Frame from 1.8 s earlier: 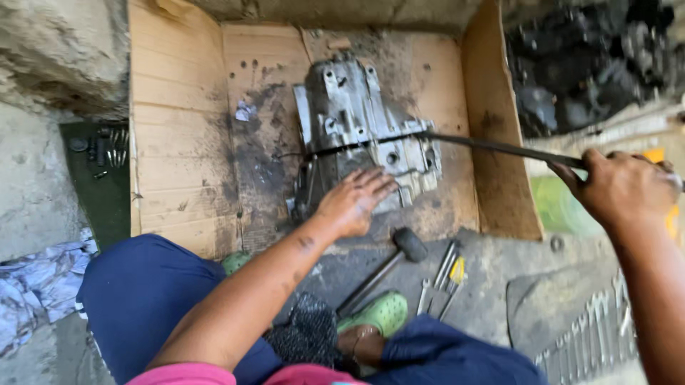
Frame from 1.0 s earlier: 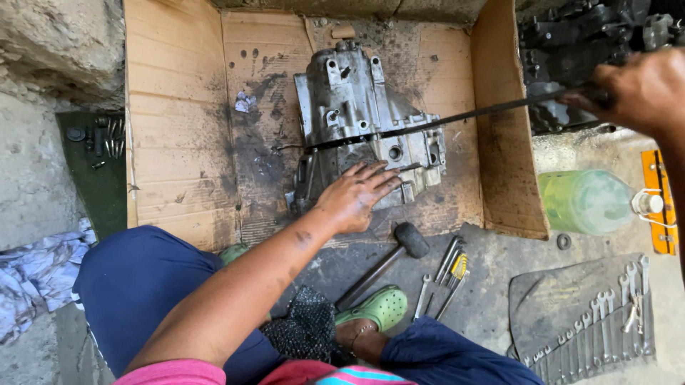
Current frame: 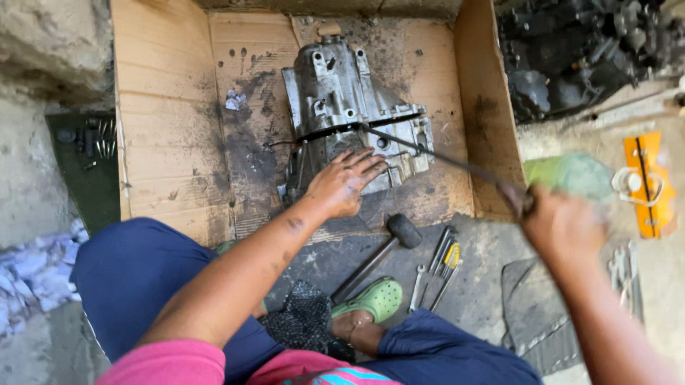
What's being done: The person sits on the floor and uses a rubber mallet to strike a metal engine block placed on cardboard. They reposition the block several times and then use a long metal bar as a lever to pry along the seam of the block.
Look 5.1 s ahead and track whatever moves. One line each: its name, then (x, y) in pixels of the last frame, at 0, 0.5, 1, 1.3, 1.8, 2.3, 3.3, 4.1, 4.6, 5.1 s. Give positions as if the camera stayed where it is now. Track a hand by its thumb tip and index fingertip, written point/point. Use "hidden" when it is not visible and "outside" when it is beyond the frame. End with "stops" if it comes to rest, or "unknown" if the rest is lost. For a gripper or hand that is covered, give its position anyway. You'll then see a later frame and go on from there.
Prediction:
long dark metal pry bar: (482, 173) (515, 130) (512, 97) (508, 78) (494, 156) (493, 75) (487, 151) (499, 75) (488, 133) (497, 128)
right hand: (507, 194)/(540, 203) (532, 141)/(580, 140) (526, 108)/(578, 95) (520, 86)/(566, 72) (515, 169)/(548, 169) (503, 85)/(558, 75) (495, 163)/(542, 173) (513, 82)/(558, 62) (503, 152)/(561, 154) (524, 145)/(571, 134)

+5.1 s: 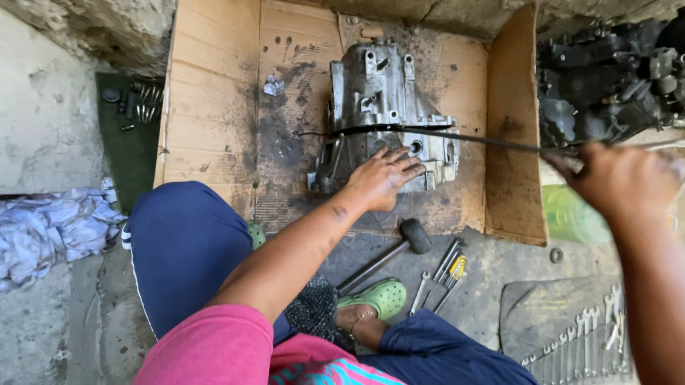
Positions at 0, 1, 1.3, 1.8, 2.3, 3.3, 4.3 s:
long dark metal pry bar: (530, 149) (543, 108) (546, 120) (537, 88) (525, 84) (537, 138) (522, 96)
right hand: (555, 168)/(601, 164) (591, 108)/(617, 115) (574, 130)/(624, 129) (566, 103)/(619, 88) (542, 98)/(609, 88) (554, 152)/(610, 156) (549, 104)/(594, 94)

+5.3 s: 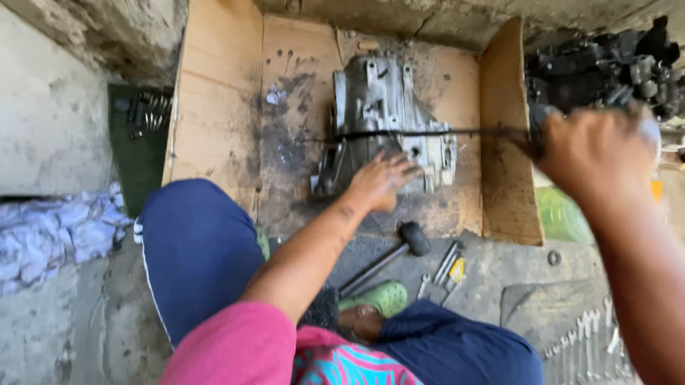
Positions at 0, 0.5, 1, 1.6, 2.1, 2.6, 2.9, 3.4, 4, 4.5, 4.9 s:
long dark metal pry bar: (505, 133) (519, 73) (522, 126) (526, 103) (523, 114) (511, 104) (509, 116) (508, 200) (518, 135) (529, 122) (527, 130)
left hand: (387, 195)/(418, 170) (394, 194)/(426, 174) (391, 198)/(423, 172) (396, 204)/(422, 178) (401, 214)/(427, 191) (402, 213)/(428, 191) (401, 212)/(426, 189) (398, 203)/(425, 181) (396, 205)/(424, 176) (393, 201)/(426, 178) (391, 200)/(425, 173)
right hand: (510, 145)/(577, 149) (541, 80)/(578, 63) (551, 139)/(604, 133) (559, 101)/(597, 87) (552, 101)/(583, 96) (536, 91)/(568, 89) (538, 104)/(577, 101) (539, 225)/(576, 247) (549, 146)/(591, 147) (570, 119)/(606, 125) (567, 144)/(620, 140)

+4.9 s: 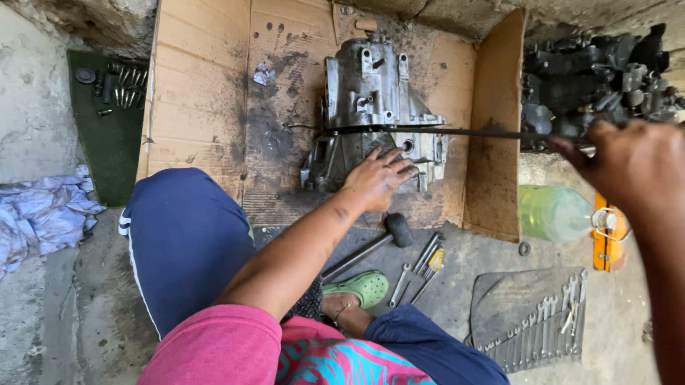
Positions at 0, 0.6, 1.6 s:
long dark metal pry bar: (524, 136) (519, 163) (507, 104)
right hand: (562, 155)/(612, 156) (546, 188)/(591, 196) (532, 122)/(607, 125)

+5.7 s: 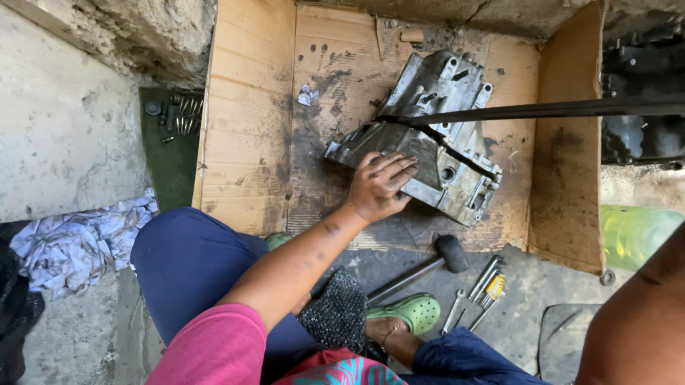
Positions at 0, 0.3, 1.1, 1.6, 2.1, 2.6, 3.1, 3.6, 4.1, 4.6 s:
silver metal engine block: (428, 137) (429, 136) (437, 146) (439, 141) (443, 136) (433, 136) (425, 136) (430, 141) (432, 138) (437, 136)
long dark metal pry bar: hidden hidden hidden hidden (567, 93) (552, 80) (544, 88) (535, 130) (530, 115) (630, 105)
left hand: (408, 195)/(416, 169) (408, 190)/(415, 166) (406, 173)/(416, 150) (414, 184)/(433, 146) (413, 180)/(427, 141) (414, 186)/(429, 144) (412, 192)/(430, 154) (413, 192)/(433, 155) (412, 193)/(433, 156) (410, 193)/(428, 150)

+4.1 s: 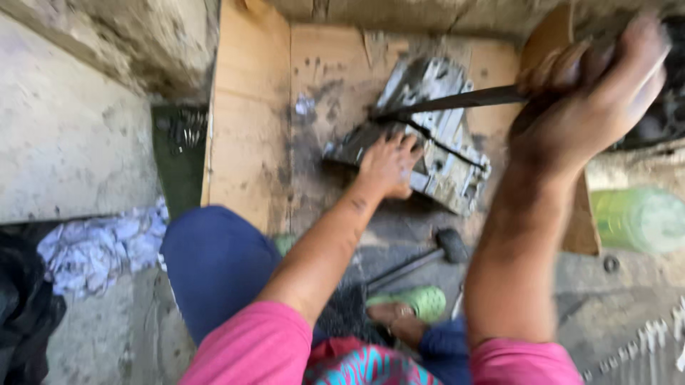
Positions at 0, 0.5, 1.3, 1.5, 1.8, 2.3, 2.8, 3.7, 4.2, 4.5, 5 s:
silver metal engine block: (420, 135) (424, 133) (428, 136) (429, 135) (430, 137) (435, 135) (434, 134) (428, 134) stops
long dark metal pry bar: (492, 96) (587, 86) (581, 199) (559, 230) (543, 241) (604, 160) (605, 190) (606, 230) (622, 199) (598, 212) (602, 217)
left hand: (405, 187)/(422, 151) (403, 187)/(417, 146) (400, 181)/(412, 141) (395, 181)/(410, 140) (399, 178)/(411, 138) (400, 175)/(411, 135) (399, 169)/(410, 135) (406, 182)/(414, 137) (409, 182)/(418, 140) stops
right hand: (668, 18)/(616, 70) outside outside (659, 280)/(616, 288) (642, 305)/(589, 311) outside unknown

